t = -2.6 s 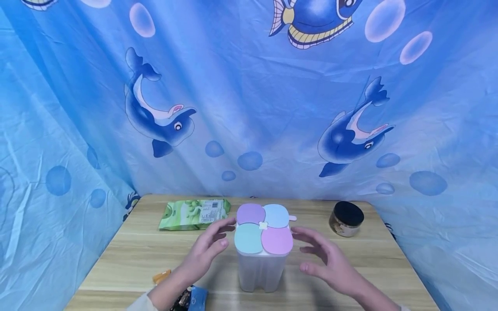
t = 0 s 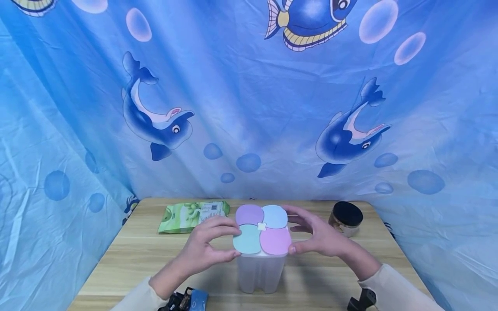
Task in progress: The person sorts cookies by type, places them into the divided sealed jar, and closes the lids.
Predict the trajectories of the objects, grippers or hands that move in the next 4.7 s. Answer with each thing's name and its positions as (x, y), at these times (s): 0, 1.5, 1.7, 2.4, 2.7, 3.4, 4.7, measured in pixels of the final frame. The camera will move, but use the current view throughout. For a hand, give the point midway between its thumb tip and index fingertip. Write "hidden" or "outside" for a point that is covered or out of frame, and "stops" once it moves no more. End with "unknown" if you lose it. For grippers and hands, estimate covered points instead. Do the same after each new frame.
mint green flip lid: (247, 239) (257, 224) stops
left hand: (236, 246) (244, 216) (244, 216) (243, 217) (243, 217) (243, 216) (196, 290)
right hand: (281, 228) (282, 228) (282, 227) (272, 233) (266, 239) stops

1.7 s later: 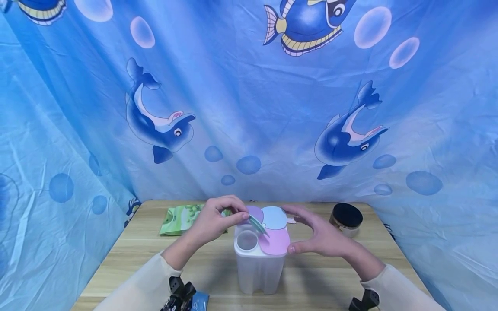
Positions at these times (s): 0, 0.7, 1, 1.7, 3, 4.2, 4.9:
blue cookie packet: (200, 302) (200, 302) (200, 302) (200, 302) (200, 302) (199, 298) (196, 283)
left hand: (244, 216) (243, 217) (243, 217) (243, 216) (197, 290) (196, 298) (192, 283)
right hand: (281, 227) (272, 232) (266, 238) stops

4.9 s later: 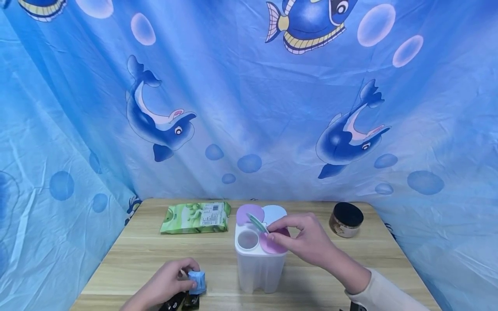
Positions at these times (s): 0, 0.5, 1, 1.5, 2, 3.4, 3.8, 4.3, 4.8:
blue cookie packet: (197, 282) (205, 251) (233, 229) (249, 231) (253, 235) hidden hidden hidden hidden
left hand: (193, 282) (200, 248) (221, 232) (239, 238) (248, 239) (208, 251) (199, 272) (195, 286) (194, 290)

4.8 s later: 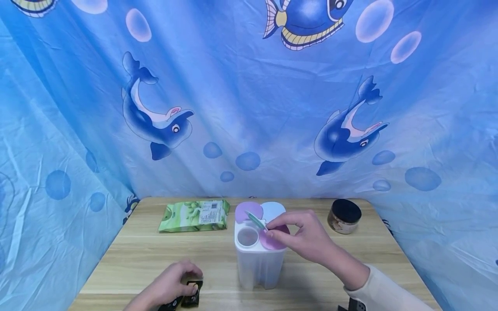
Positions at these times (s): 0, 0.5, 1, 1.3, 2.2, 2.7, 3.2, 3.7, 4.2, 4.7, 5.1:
black cookie packet: (192, 294) (192, 292) (193, 289) (197, 277) (238, 229) (250, 228) (252, 234) (254, 236) hidden hidden hidden
left hand: (193, 289) (193, 288) (192, 284) (196, 270) (224, 224) (237, 225) (243, 232) (250, 240) (243, 235) (214, 235) (180, 249)

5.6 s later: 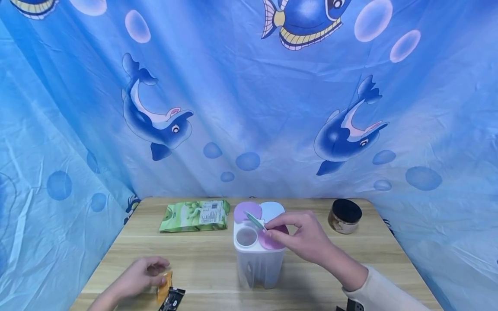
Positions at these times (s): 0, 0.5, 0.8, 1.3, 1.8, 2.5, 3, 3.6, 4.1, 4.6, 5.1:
orange cookie packet: (164, 286) (163, 287) (164, 288) (163, 285) (166, 276) (196, 238) (225, 221) (244, 231) (249, 236) (250, 237) hidden
left hand: (161, 276) (161, 282) (161, 284) (162, 282) (161, 271) (184, 233) (211, 215) (235, 228) (241, 235) (247, 242) (244, 239)

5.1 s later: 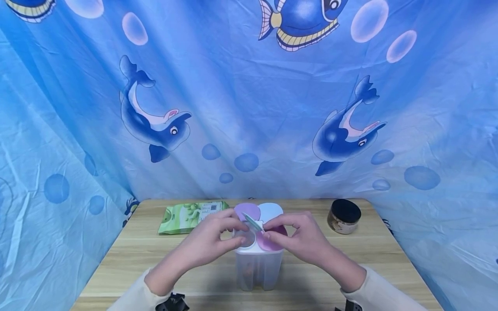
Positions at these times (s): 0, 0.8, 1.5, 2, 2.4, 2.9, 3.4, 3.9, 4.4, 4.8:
black cookie packet: (173, 304) (173, 304) (173, 304) (173, 304) (173, 303) (171, 302) (176, 294) (192, 264) (220, 233) (233, 226)
left hand: (243, 240) (195, 266) (170, 290) (169, 298) (171, 301) (169, 301) (171, 290) (185, 258) (208, 228) (223, 222)

